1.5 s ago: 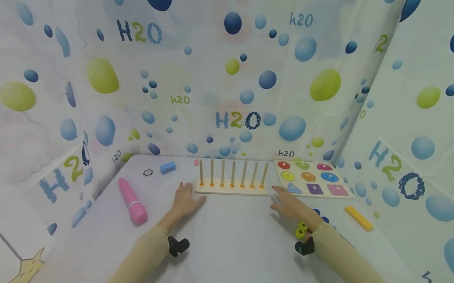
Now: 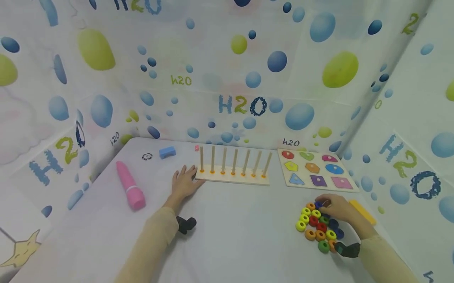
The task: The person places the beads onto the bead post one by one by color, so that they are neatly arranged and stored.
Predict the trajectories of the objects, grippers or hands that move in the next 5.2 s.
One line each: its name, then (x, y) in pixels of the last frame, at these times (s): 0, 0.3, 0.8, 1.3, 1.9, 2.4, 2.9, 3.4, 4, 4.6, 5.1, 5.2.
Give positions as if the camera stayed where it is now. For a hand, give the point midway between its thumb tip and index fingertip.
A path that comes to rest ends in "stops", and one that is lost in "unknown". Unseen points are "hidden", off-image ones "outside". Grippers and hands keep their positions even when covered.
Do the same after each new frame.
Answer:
blue wooden bead: (319, 205) (319, 204) (301, 173) (269, 148) (229, 141) (205, 144) (204, 168) stops
right hand: (311, 206) (311, 205) (295, 173) (262, 148) (221, 141) (199, 144) (198, 144) (218, 139) (273, 147) (310, 184) (319, 206) (319, 208)

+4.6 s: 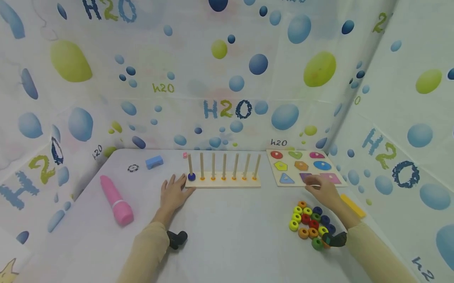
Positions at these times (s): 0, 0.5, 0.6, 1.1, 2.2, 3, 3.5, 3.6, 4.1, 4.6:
blue wooden bead: (317, 211) (316, 210) (317, 210) (316, 210) (265, 151) (203, 150) (190, 153) (190, 152) (191, 173) (191, 173)
right hand: (299, 182) (309, 204) (309, 206) (310, 208) (259, 149) (197, 147) (182, 150) (182, 151) (195, 146) (237, 143)

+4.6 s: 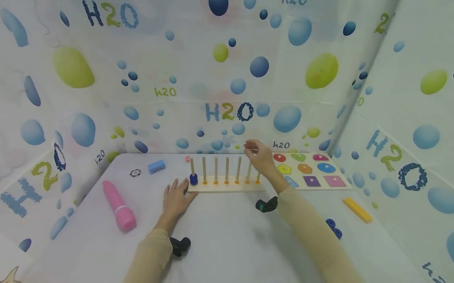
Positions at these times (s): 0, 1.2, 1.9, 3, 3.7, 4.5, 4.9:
blue wooden bead: (331, 223) (331, 223) (330, 222) (254, 159) (207, 154) (192, 172) (192, 172)
right hand: (239, 146) (323, 214) (321, 215) (249, 156) (200, 150) (184, 152) (202, 148)

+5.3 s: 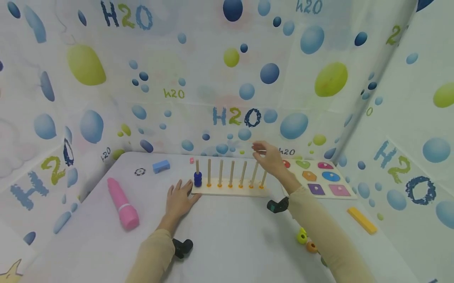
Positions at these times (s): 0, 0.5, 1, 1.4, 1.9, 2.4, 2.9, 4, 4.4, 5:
blue wooden bead: (341, 242) (341, 242) (341, 242) (341, 242) (342, 240) (315, 205) (275, 170) (201, 158) (198, 158) (198, 171)
right hand: (248, 149) (288, 166) (317, 202) (327, 229) (335, 237) (308, 202) (270, 166) (195, 153) (191, 155) (209, 161)

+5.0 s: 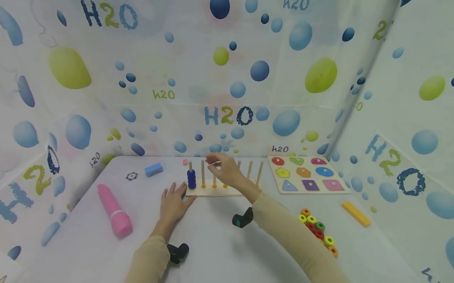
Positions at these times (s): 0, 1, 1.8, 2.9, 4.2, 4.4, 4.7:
orange wooden bead: (306, 212) hidden (303, 210) (242, 167) (204, 184) stops
right hand: (202, 162) (288, 191) (298, 207) (237, 164) (200, 155) (207, 155) (230, 157)

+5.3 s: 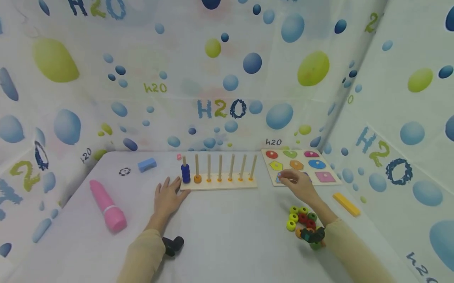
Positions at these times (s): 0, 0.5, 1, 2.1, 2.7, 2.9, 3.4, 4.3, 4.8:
orange wooden bead: (311, 233) (311, 233) (311, 232) (290, 208) (241, 165) (224, 157) (200, 154) (197, 175) (197, 175)
right hand: (274, 176) (297, 205) (302, 229) (281, 204) (233, 161) (217, 153) (193, 149) (200, 152) (238, 163)

